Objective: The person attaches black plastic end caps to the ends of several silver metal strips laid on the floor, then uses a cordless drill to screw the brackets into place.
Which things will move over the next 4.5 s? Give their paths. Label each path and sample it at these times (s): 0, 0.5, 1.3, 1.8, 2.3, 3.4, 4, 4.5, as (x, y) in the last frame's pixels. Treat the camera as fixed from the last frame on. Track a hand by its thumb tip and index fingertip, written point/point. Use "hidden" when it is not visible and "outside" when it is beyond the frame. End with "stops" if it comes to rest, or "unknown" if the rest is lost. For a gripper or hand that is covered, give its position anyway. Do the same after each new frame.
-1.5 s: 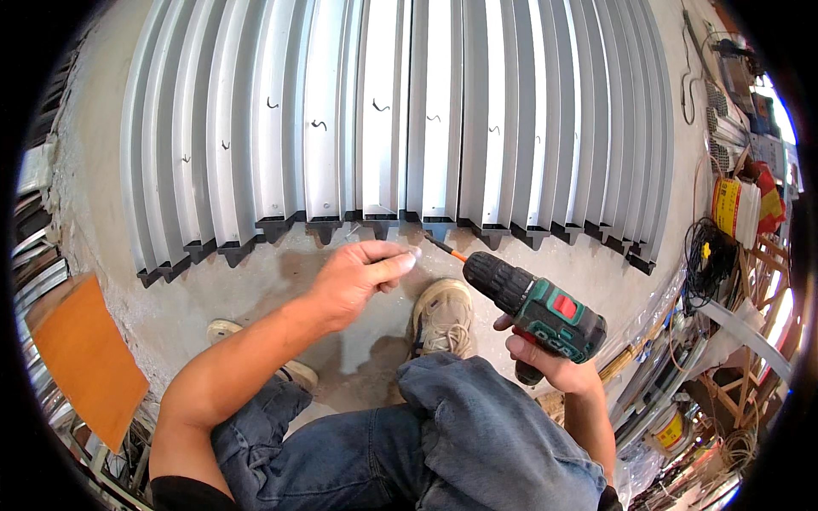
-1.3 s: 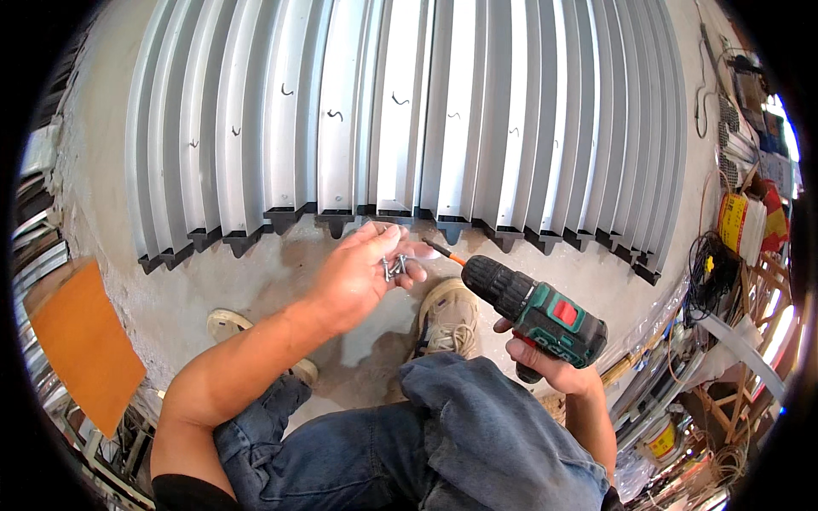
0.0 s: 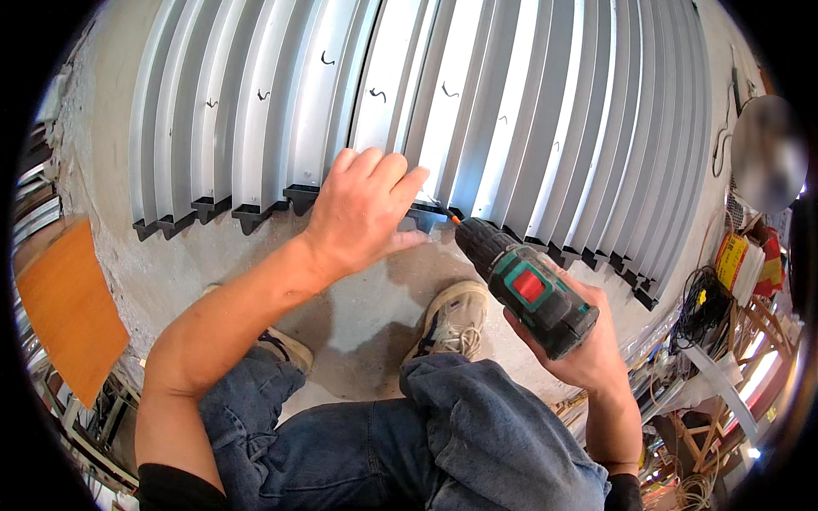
green and black cordless drill: (530, 289) (521, 298) (489, 299) (482, 281) (563, 251) (566, 361) (583, 306) (558, 307)
left hand: (411, 239)/(428, 169) (409, 238)/(429, 151) (414, 244)/(433, 154) (415, 241)/(433, 152) (409, 206)/(409, 150) (487, 239)/(478, 262) (460, 244)/(463, 214) (444, 223)/(479, 183)
right hand: (513, 317)/(521, 268) (528, 334)/(523, 256) (513, 325)/(500, 248) (504, 310)/(489, 231) (554, 303)/(548, 233) (531, 376)/(538, 350) (558, 332)/(573, 280) (551, 341)/(562, 274)

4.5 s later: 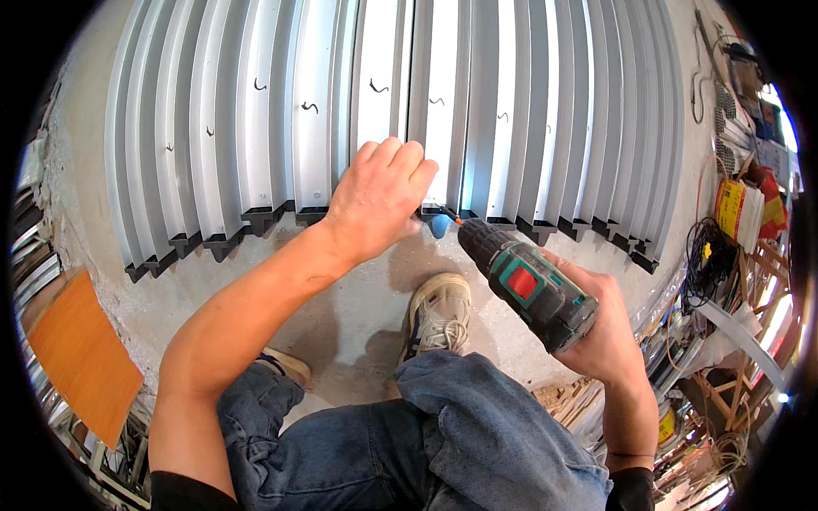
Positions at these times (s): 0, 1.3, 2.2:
green and black cordless drill: (530, 286) (492, 256) (585, 321)
left hand: (406, 218)/(430, 171) (415, 214)/(436, 169) (460, 221)/(476, 218)
right hand: (530, 324)/(528, 250) (535, 282)/(499, 218) (543, 346)/(557, 320)

